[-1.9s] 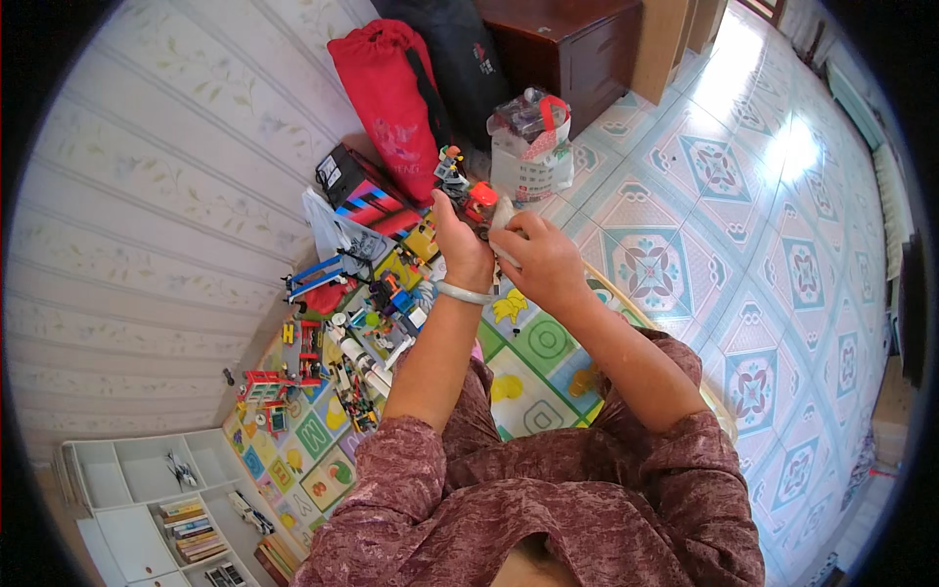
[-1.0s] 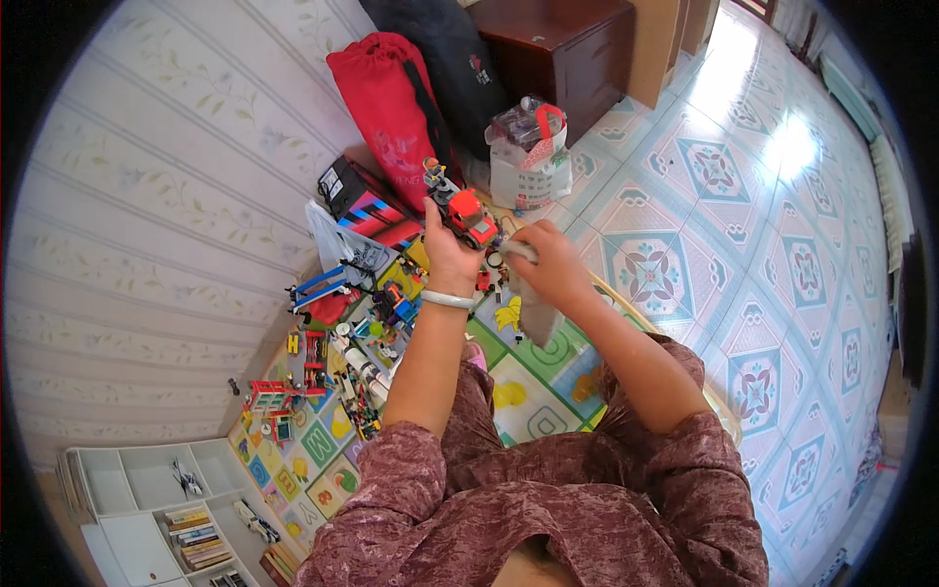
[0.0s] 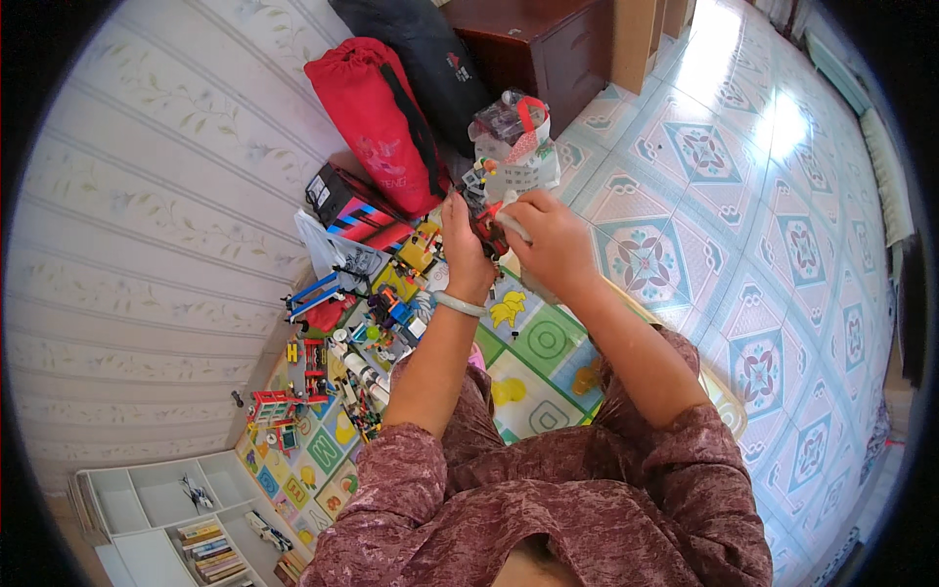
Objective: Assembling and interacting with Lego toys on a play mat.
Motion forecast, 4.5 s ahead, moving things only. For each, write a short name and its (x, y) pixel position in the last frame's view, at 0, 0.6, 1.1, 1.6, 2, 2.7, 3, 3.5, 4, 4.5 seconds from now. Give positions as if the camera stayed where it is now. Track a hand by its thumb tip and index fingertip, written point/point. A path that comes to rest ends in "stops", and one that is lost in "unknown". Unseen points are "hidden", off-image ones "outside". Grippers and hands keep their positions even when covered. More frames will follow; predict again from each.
red Lego truck with minifigure: (483, 214) (486, 216) (486, 219) (463, 214) (444, 212) (467, 214) (483, 218) (497, 216) (502, 218) (494, 230)
grey cleaning cloth: (512, 223) (519, 234) (543, 253) (548, 228) (547, 232) (564, 226) (547, 238) (528, 241) (542, 247) (566, 239)
left hand: (451, 196)/(470, 190) (455, 198)/(472, 194) (451, 197)/(481, 193) (427, 199)/(462, 190) (408, 202)/(443, 189) (430, 195)/(463, 186) (447, 193)/(476, 186) (481, 199)/(484, 189) (482, 198)/(490, 190) (465, 195)/(502, 198)
right hand: (509, 228)/(508, 215) (513, 225)/(514, 212) (531, 204)/(534, 191) (563, 180)/(555, 170) (570, 184)/(552, 169) (571, 174)/(560, 173) (544, 201)/(544, 184) (523, 235)/(511, 220) (530, 228)/(523, 212) (562, 194)/(560, 180)

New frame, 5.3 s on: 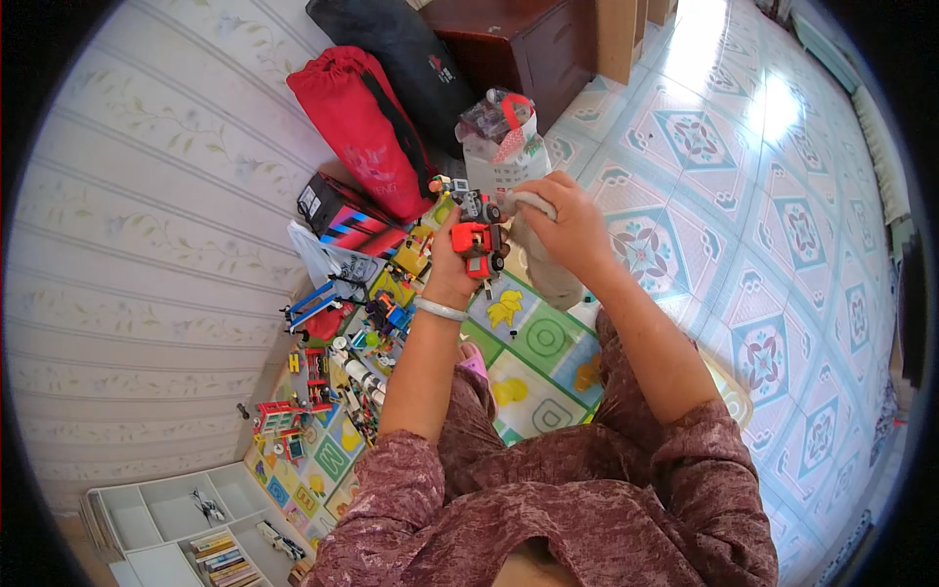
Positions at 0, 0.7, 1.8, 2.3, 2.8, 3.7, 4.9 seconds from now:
red Lego truck with minifigure: (475, 233) (492, 244) (466, 232) (450, 217) (471, 210) (510, 266) (476, 241)
grey cleaning cloth: (543, 257) (537, 257) (535, 273) (522, 299) (527, 263) (583, 268) (520, 221)
left hand: (455, 203)/(487, 203) (473, 214)/(501, 219) (441, 203)/(471, 202) (411, 209)/(435, 195) (410, 210)/(446, 193) (500, 231)/(534, 253) (476, 219)/(497, 216)
right hand: (522, 213)/(519, 197) (518, 207)/(515, 192) (507, 227)/(506, 212) (491, 264)/(497, 252) (512, 210)/(513, 219) (535, 237)/(544, 238) (510, 223)/(507, 205)

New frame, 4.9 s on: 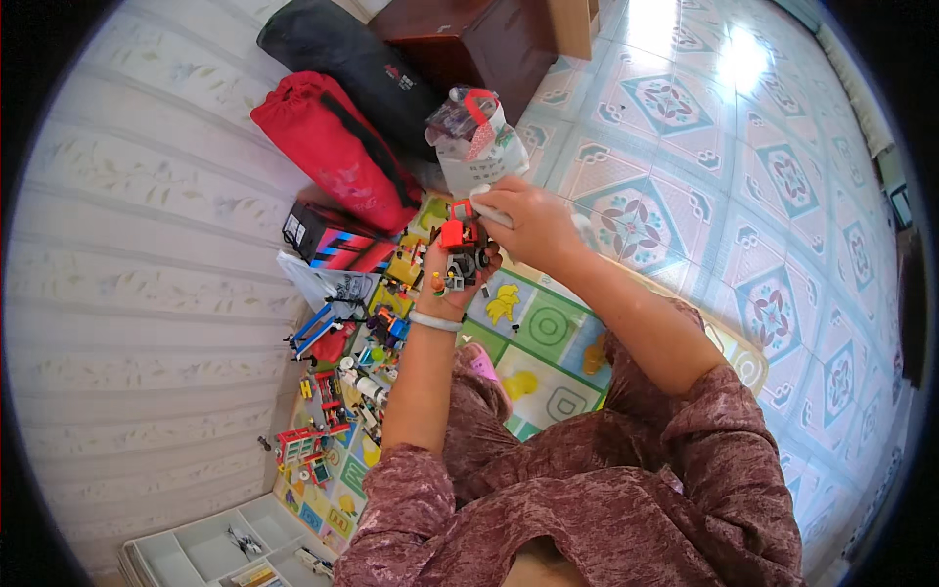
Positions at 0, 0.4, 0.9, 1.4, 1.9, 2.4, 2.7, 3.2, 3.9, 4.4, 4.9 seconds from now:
red Lego truck with minifigure: (461, 242) (458, 238) (451, 234) (445, 233) (440, 233) (445, 232) stops
grey cleaning cloth: (499, 216) (529, 264) (514, 275) (483, 253) (482, 263) (487, 270) (504, 275) (510, 281) (489, 265) (503, 279) (495, 271)
left hand: (456, 220)/(477, 214) (447, 216)/(466, 210) (438, 219)/(453, 213) (435, 216)/(449, 210) (428, 221)/(439, 218) (432, 220)/(443, 215) (436, 219)/(447, 212) (434, 216)/(446, 209) (433, 209)/(453, 207) stops
right hand: (489, 219)/(483, 202) (495, 216)/(489, 203) (489, 237)/(483, 222) (481, 259)/(476, 242) (480, 268)/(474, 253) (479, 268)/(472, 251) (480, 257)/(474, 239) (480, 247)/(476, 229) (482, 263)/(474, 248) (482, 263)/(478, 248) unknown

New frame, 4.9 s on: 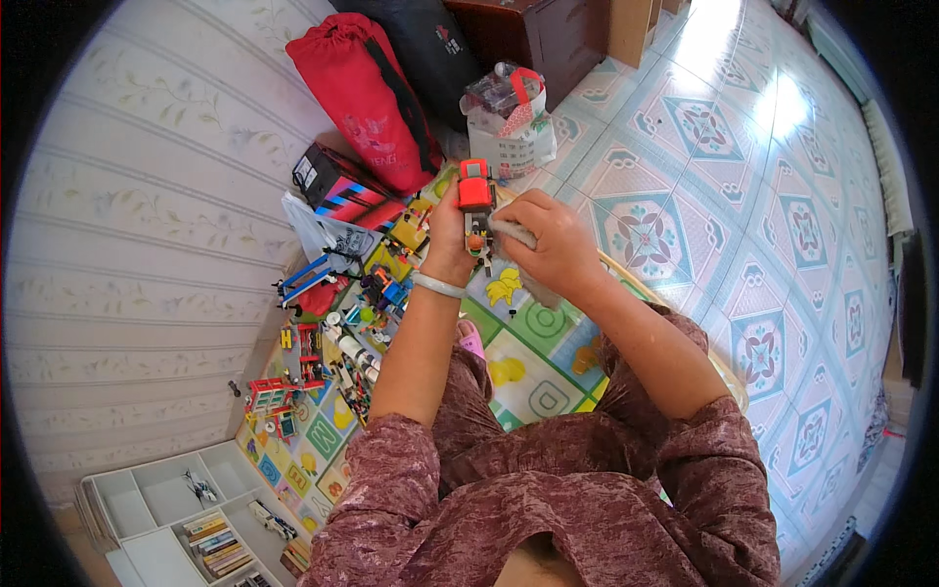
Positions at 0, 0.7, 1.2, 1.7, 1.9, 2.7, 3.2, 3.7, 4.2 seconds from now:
red Lego truck with minifigure: (475, 204) (481, 203) (482, 203) (476, 203) (460, 202) (380, 194) (388, 249) (442, 276) (450, 263)
grey cleaning cloth: (519, 252) (510, 239) (508, 236) (519, 225) (502, 242) (546, 265) (544, 233) (547, 264) (556, 277)
left hand: (455, 174)/(479, 178) (457, 174)/(485, 177) (455, 175)/(484, 177) (462, 181)/(480, 181) (449, 183)/(465, 182) (362, 187)/(379, 172) (384, 244)/(390, 239) (427, 269)/(442, 268) (452, 252)/(457, 259)

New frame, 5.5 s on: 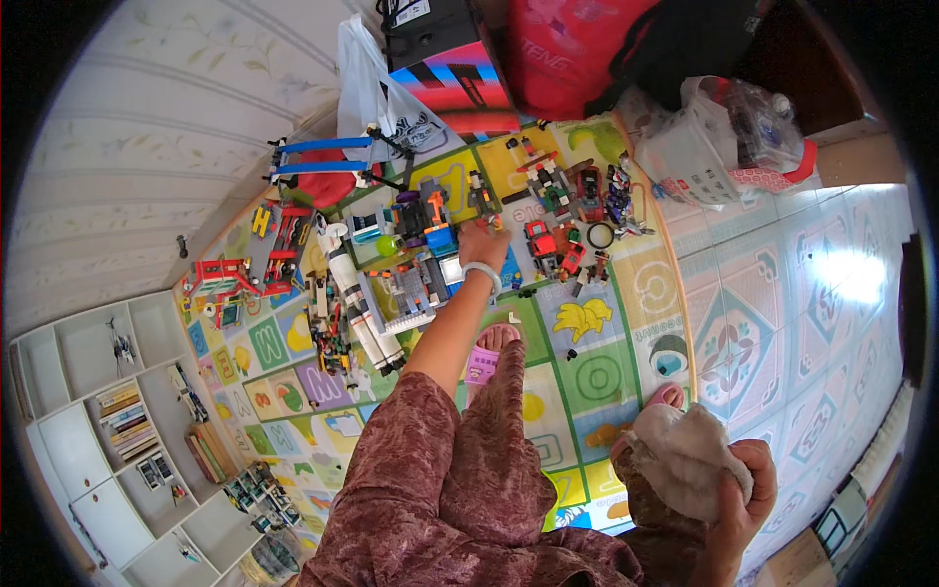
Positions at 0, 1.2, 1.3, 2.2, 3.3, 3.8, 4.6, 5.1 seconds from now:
grey cleaning cloth: (685, 459) (696, 450) (705, 435) (722, 465) (706, 472) (729, 441) (711, 426) (707, 423)
long dark multicolored Lego model: (484, 201) (634, 416) (711, 509) outside (655, 567) (673, 541) (662, 541) (659, 535)
left hand: (504, 233)/(478, 226) (554, 357)/(579, 329) (585, 416)/(621, 380) (725, 468)/(723, 473) (677, 411)/(683, 419) (668, 380)/(678, 410) (676, 383)/(690, 389) (668, 376)/(684, 387)
right hand: (725, 480)/(730, 462) (728, 433)/(736, 406) (744, 412)/(744, 386) (810, 410)/(779, 371) (734, 449)/(753, 424) (755, 415)/(771, 393) (689, 448)/(705, 422) (687, 449)/(699, 420)

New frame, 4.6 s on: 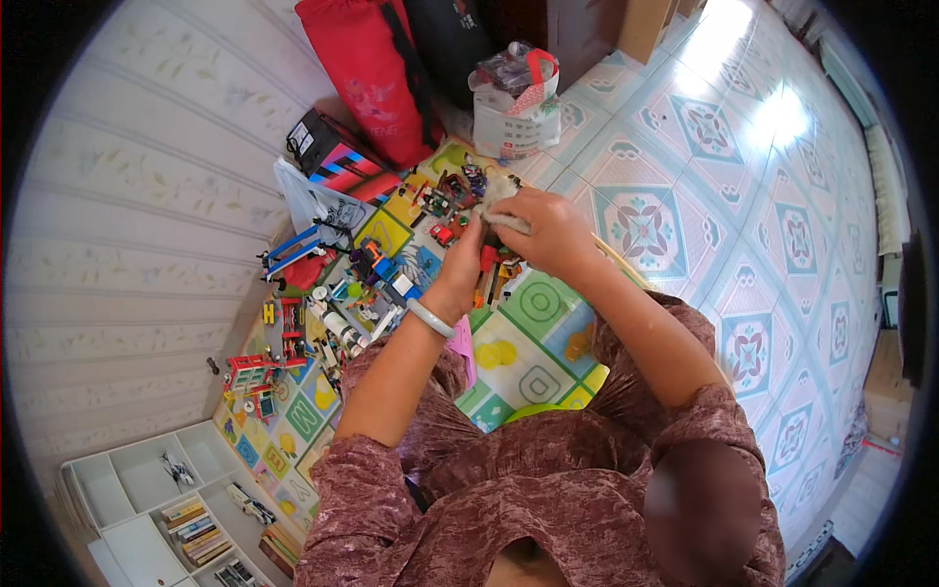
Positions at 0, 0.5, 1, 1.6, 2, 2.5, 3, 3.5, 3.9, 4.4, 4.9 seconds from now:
grey cleaning cloth: (503, 208) (499, 208) (504, 209) (513, 209) (541, 234) (505, 240) (516, 195) (518, 212) (528, 267) (482, 264) (488, 267)
long dark multicolored Lego model: (491, 258) (486, 257) (481, 244) (476, 236) (470, 227) (466, 227) (478, 235) (479, 238) (464, 225) (443, 215) (446, 209)
left hand: (474, 209)/(509, 216) (470, 210)/(504, 218) (460, 209)/(498, 218) (453, 206)/(490, 215) (442, 202)/(481, 210) (442, 199)/(479, 207) (455, 206)/(490, 216) (456, 208)/(490, 219) (437, 198)/(476, 206) (416, 195)/(452, 193) (422, 192)/(456, 189)
right hand: (502, 227)/(501, 210) (500, 228)/(498, 213) (505, 213)/(507, 197) (511, 207)/(513, 191) (539, 171)/(541, 162) (497, 230)/(494, 214) (515, 195)/(517, 178) (505, 212)/(505, 196) (498, 229)/(493, 217) (475, 274)/(474, 258) (479, 270)/(479, 255)

